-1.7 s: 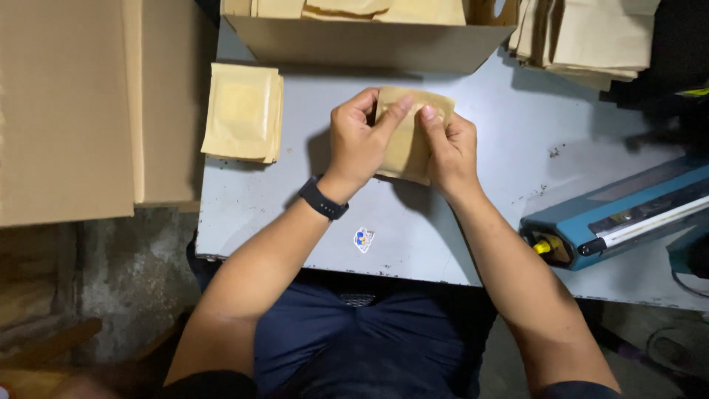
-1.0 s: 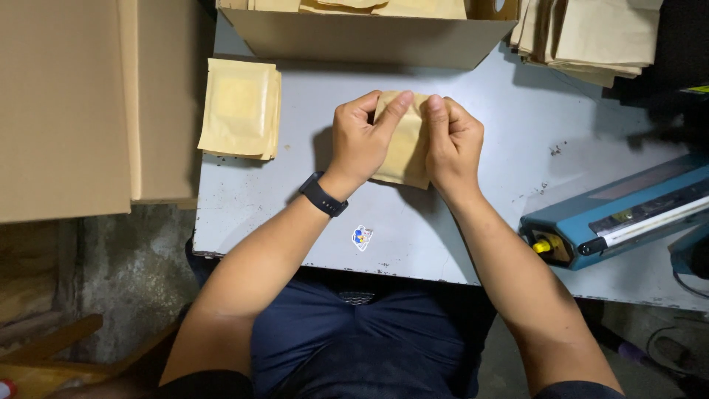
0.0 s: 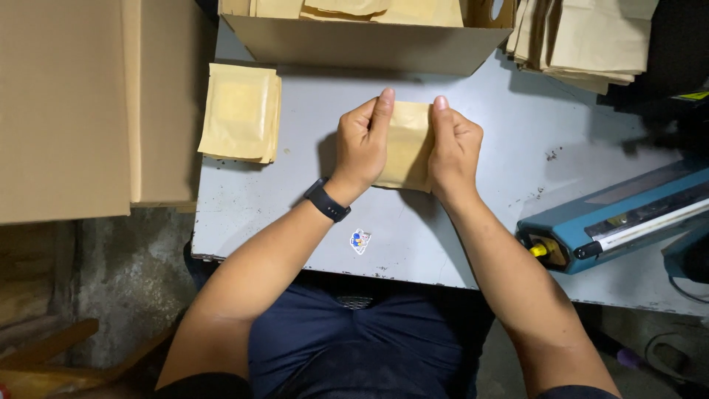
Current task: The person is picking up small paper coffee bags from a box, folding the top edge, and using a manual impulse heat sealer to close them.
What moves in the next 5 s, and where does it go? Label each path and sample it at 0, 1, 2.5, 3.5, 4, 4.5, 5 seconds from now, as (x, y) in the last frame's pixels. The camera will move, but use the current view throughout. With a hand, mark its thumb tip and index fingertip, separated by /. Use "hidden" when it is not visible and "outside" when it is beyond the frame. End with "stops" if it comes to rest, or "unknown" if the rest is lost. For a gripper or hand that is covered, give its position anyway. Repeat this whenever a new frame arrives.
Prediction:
small tan paper coffee bag: (407, 145) (409, 142) (421, 131) (417, 135) stops
left hand: (386, 94)/(387, 137) (388, 95)/(385, 134) (301, 79)/(295, 76) (276, 118)/(247, 99) (272, 115)/(249, 100) (272, 113)/(250, 105) (274, 111)/(252, 108)
right hand: (445, 101)/(440, 143) (426, 102)/(428, 130) (463, 82)/(452, 105) (454, 85)/(443, 104) stops

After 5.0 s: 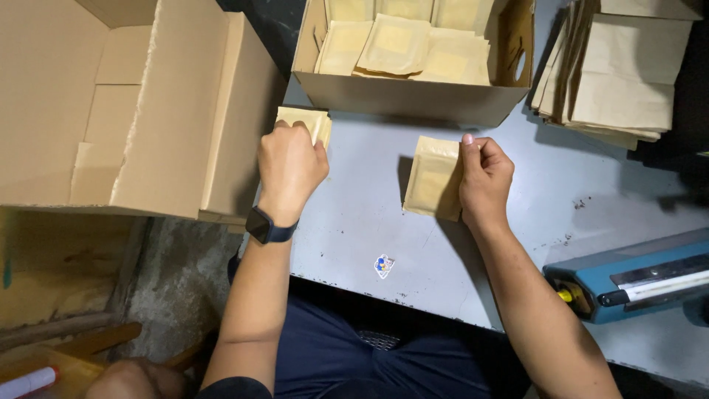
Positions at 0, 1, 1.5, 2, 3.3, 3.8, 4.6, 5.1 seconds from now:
small tan paper coffee bag: (436, 178) (435, 180) (435, 180) (435, 181) (430, 185) (410, 162) (392, 220) (291, 127)
left hand: (317, 149)/(300, 145) (320, 155)/(297, 144) (317, 151)/(296, 145) (311, 147)/(297, 146) (403, 188)/(387, 160) (391, 174)/(386, 155) (378, 248)/(398, 199) (321, 147)/(274, 122)
right hand: (468, 136)/(459, 154) (466, 137)/(456, 156) (466, 138)/(455, 155) (465, 137)/(455, 156) (458, 141)/(448, 159) (415, 162)/(419, 162) (393, 209)/(397, 204) (400, 185)/(397, 183)

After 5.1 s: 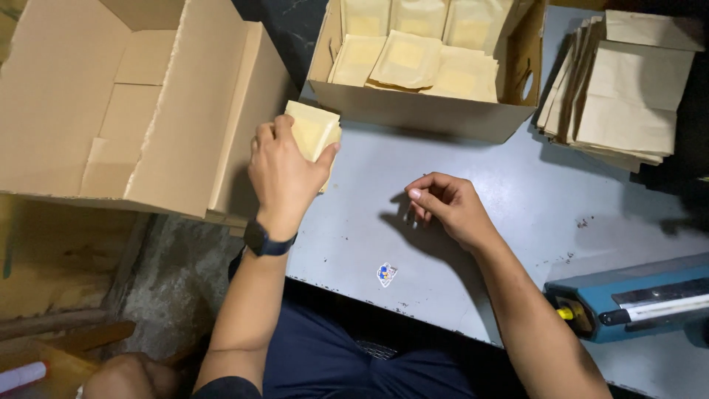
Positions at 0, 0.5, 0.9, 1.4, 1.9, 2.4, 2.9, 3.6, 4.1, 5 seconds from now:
small tan paper coffee bag: (307, 132) (310, 144) (310, 145) (302, 152) stops
small tan paper coffee bag: (407, 60) (407, 60) (407, 60) (407, 60) (407, 60) (417, 58) (439, 37) (421, 167) (431, 181) (429, 179)
left hand: (334, 153)/(291, 126) (336, 161)/(288, 131) (340, 162)/(280, 117) (374, 141)/(361, 160) (398, 65)/(390, 39) (430, 74)/(403, 33) (439, 45)/outside (442, 149)/(435, 146) (443, 150)/(437, 145) (439, 140)/(438, 144)
right hand: (410, 193)/(407, 191) (408, 197)/(406, 193) (406, 199)/(405, 191) (405, 197)/(406, 193) (409, 198)/(407, 195) (410, 194)/(412, 199) (419, 180)/(419, 188) (460, 164)/(481, 138) (455, 160)/(447, 172) (445, 164)/(448, 190)

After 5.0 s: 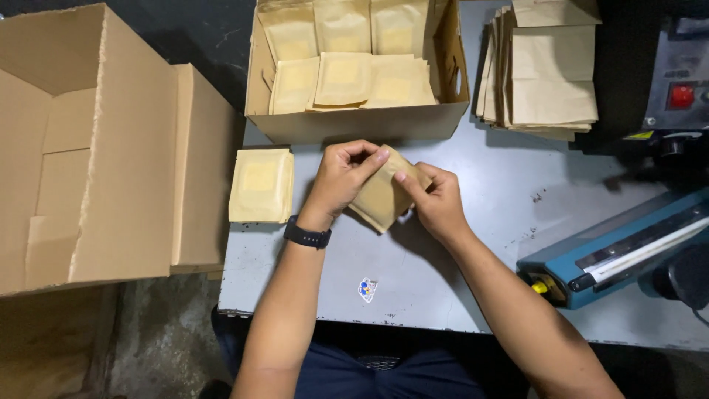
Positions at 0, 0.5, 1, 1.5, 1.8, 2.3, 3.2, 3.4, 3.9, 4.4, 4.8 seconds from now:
small tan paper coffee bag: (388, 188) (413, 165) (426, 196) (456, 234) (492, 191) (600, 203) (609, 204) (610, 204) (609, 203) (610, 204) (600, 204)
blue heat sealer lever with black handle: (691, 277) (691, 277) (691, 277) (691, 277) (691, 277) outside (647, 253) (646, 253) (642, 253) (639, 254) (630, 251)
left hand: (388, 151)/(388, 155) (393, 155)/(390, 155) (411, 168)/(405, 162) (449, 201)/(452, 188) (490, 161)/(495, 152) (617, 201)/(616, 170) (621, 200)/(623, 164) (621, 199)/(624, 164) (619, 196)/(620, 161) (622, 199)/(625, 165) (614, 196)/(614, 167)
right hand: (400, 172)/(408, 196) (450, 156)/(427, 180) (465, 175)/(453, 204) (511, 248)/(488, 258) (527, 288)/(522, 286) (635, 296)/outside (564, 280)/(629, 272) (563, 282)/(627, 272) (557, 282)/(621, 272) (555, 281)/(617, 272) (548, 276)/(604, 269)

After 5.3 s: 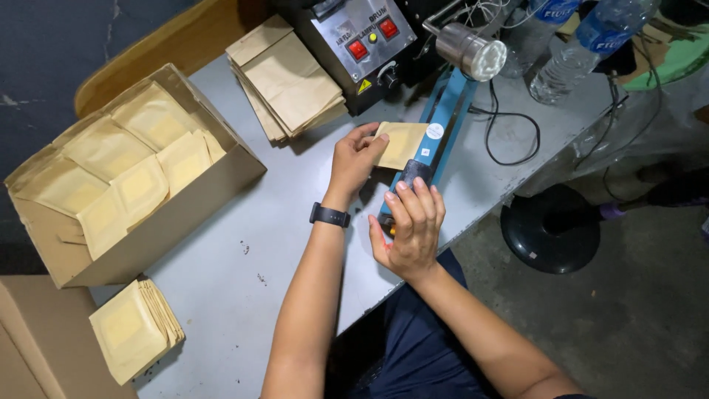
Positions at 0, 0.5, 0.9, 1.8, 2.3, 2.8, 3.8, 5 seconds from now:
blue heat sealer lever with black handle: (423, 158) (424, 158) (425, 159) (425, 157) (425, 156) (425, 158) (426, 155) (428, 142)
left hand: (385, 138)/(378, 127) (387, 141)/(374, 124) (388, 144)/(374, 126) (384, 145)/(363, 125) (383, 145)/(359, 124) (382, 145)/(359, 123) (378, 142)/(360, 122) (383, 160)/(385, 128)
right hand: (369, 218)/(385, 194) (371, 218)/(387, 194) (369, 220)/(386, 195) (369, 221)/(385, 197) (370, 219)/(385, 196) (372, 218)/(385, 196) (370, 225)/(386, 195) (365, 209)/(388, 177)

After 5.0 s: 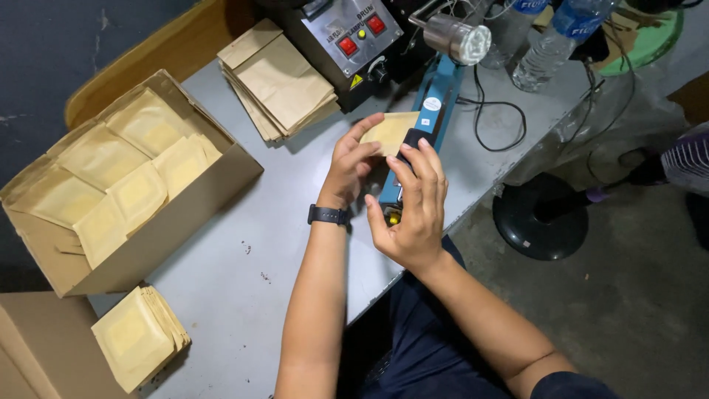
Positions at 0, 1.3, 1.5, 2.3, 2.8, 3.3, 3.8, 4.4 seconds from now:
blue heat sealer lever with black handle: (423, 127) (423, 141) (422, 142) stops
left hand: (379, 150)/(379, 119) (379, 140)/(371, 103) (379, 140)/(371, 104) (377, 141)/(369, 107) (376, 140)/(369, 106) (377, 141)/(370, 103) (376, 140)/(368, 101) (374, 138)/(361, 117)
right hand: (367, 193)/(389, 159) (372, 207)/(385, 177) stops

